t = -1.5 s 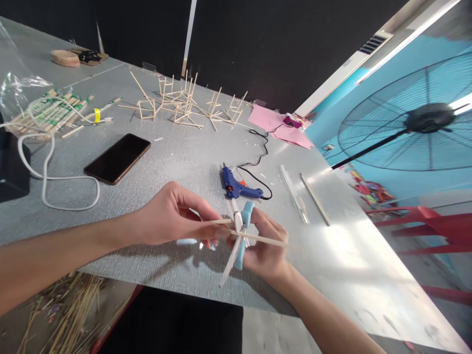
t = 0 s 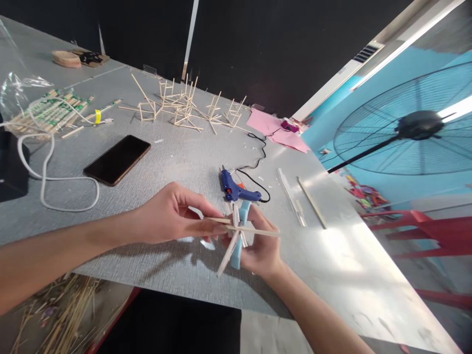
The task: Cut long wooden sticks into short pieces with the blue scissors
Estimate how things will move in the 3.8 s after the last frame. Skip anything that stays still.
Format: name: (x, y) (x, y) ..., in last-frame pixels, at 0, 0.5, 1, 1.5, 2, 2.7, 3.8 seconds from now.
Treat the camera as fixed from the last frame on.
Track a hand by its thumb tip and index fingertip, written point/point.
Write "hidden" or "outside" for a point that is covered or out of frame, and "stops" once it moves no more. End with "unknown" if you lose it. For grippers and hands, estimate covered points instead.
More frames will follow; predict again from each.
blue-handled scissors: (237, 234) (237, 236) (240, 239) (238, 236) (238, 237) (252, 208) (172, 191)
long wooden stick: (247, 230) (244, 233) (248, 235) (246, 237) (247, 239) (235, 184) (226, 219)
short wooden stick: (218, 219) (215, 222) (222, 231) (217, 223) (216, 225) hidden hidden
left hand: (228, 237)/(228, 235) (224, 237)/(227, 229) (229, 244)/(237, 237) (230, 242)/(227, 239) (224, 238)/(231, 236) (209, 190)/(212, 196) (216, 222)/(221, 221)
right hand: (227, 233)/(229, 225) (225, 236)/(228, 227) (228, 236)/(232, 231) (228, 234)/(231, 226) (226, 234)/(229, 226) (233, 219)/(241, 215) (235, 208)/(239, 243)

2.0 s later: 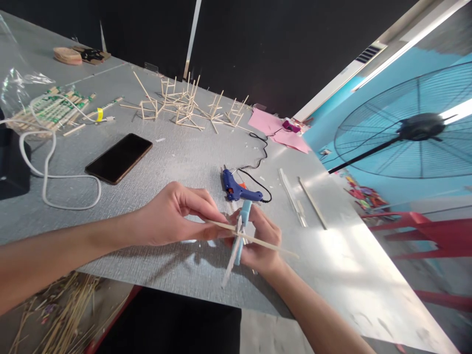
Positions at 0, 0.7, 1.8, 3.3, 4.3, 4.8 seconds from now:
blue-handled scissors: (240, 236) (254, 207) (174, 190) stops
long wooden stick: (252, 239) (242, 183) (229, 219) (245, 205) (241, 230) (242, 228)
left hand: (228, 237)/(235, 235) (215, 189)/(218, 195) (219, 221)/(224, 221) (231, 213)/(228, 244) (228, 221)/(224, 243) (236, 223)/(229, 239)
right hand: (228, 233)/(232, 225) (235, 218)/(244, 214) (239, 207)/(241, 243) (251, 207)/(239, 224) (228, 225)/(223, 227) (228, 221)/(224, 227)

